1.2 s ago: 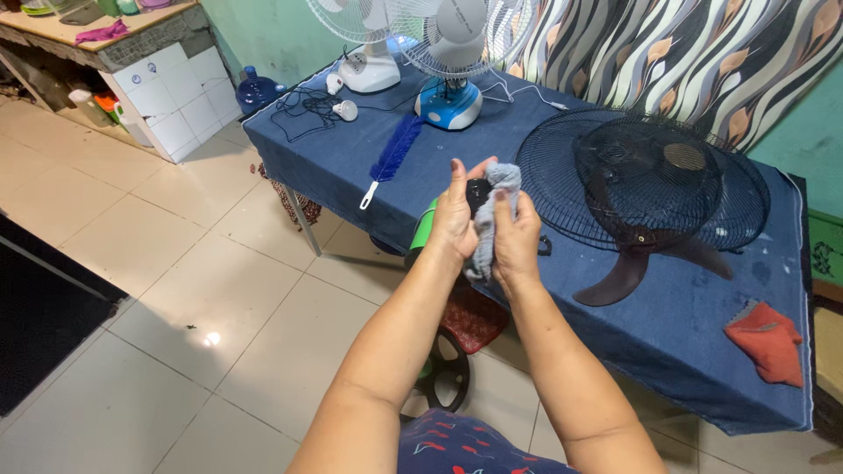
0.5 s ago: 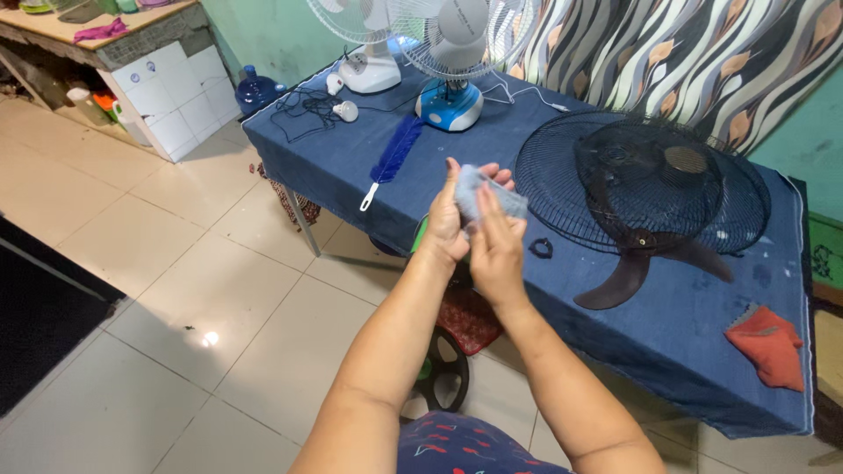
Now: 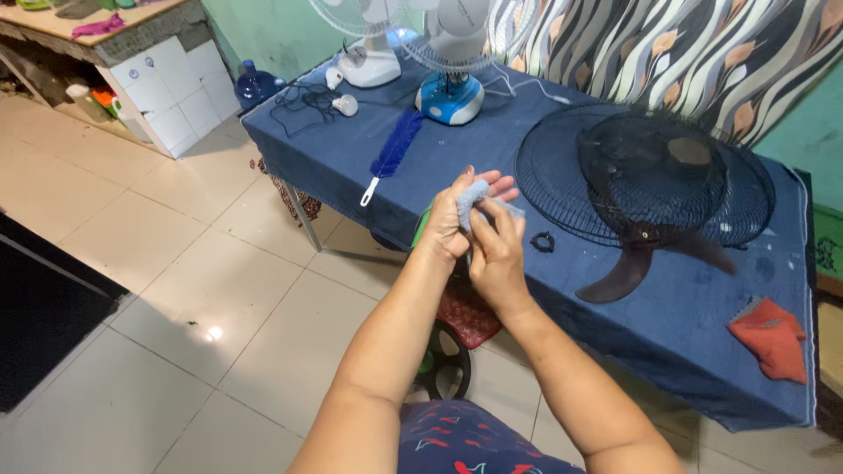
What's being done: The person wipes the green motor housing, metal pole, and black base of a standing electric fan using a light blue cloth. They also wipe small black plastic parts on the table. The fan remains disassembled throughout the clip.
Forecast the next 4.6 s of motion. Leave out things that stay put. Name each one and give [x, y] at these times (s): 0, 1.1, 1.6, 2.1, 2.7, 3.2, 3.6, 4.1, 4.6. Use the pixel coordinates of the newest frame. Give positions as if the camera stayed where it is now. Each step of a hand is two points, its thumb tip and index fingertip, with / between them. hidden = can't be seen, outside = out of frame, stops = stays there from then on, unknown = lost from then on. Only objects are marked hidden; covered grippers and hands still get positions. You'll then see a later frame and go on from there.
light blue cloth: [476, 201] [478, 209] [529, 211] [472, 212] [541, 226] [507, 200] [530, 222] [557, 268] [556, 282]
round black plastic fan cap: hidden [473, 192] [462, 196] [470, 199] [478, 202] [501, 219] [518, 231] [536, 244] [535, 262]
left hand: [466, 168]/[494, 174] [465, 166]/[489, 169] [453, 161]/[483, 157] [467, 182]/[495, 186] [459, 175]/[478, 184] [490, 198]/[504, 198] [514, 207]/[519, 213] [524, 236]/[530, 238] [522, 257]/[527, 261]
right hand: [478, 235]/[469, 209] [489, 244]/[479, 218] [536, 205]/[532, 189] [484, 234]/[473, 204] [563, 209]/[560, 190] [505, 224]/[513, 194] [546, 200]/[541, 197] [577, 244]/[562, 230] [576, 263]/[560, 251]

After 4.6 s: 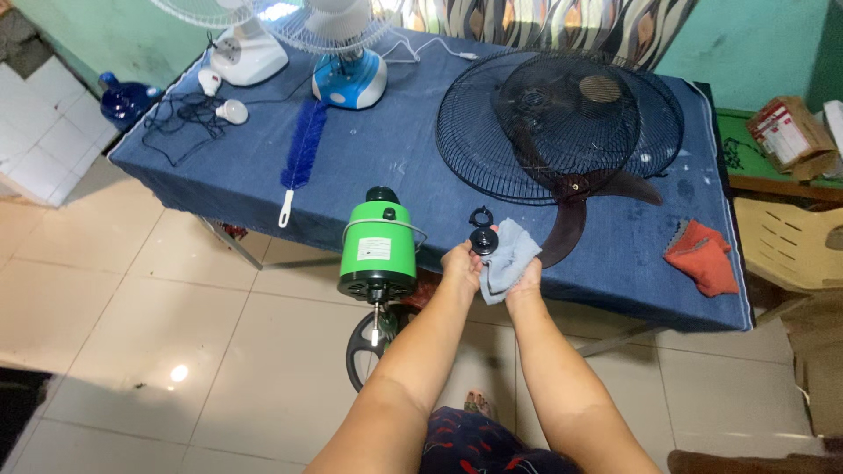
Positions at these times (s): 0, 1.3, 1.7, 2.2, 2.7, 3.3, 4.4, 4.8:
light blue cloth: [508, 259] [508, 220] [545, 228] [599, 240] [597, 251] [595, 294] [657, 285] [595, 261]
round black plastic fan cap: [483, 241] [451, 209] stops
dark brown three-blade fan propeller: [574, 188] [574, 188] [574, 188] [574, 188] [572, 195] [581, 233] [597, 214] [593, 192]
left hand: [469, 239]/[475, 242] [453, 210]/[444, 213] [512, 226]/[511, 226] [564, 260]/[546, 235] [566, 273]/[550, 247] [574, 320]/[546, 284] [568, 309]/[565, 278] [568, 332]/[561, 286]
right hand: [523, 235]/[505, 227] [527, 200]/[509, 191] [567, 210]/[549, 198] [628, 229]/[614, 213] [624, 236]/[611, 223] [627, 278]/[609, 263] [712, 277]/[688, 245] [620, 240]/[607, 229]

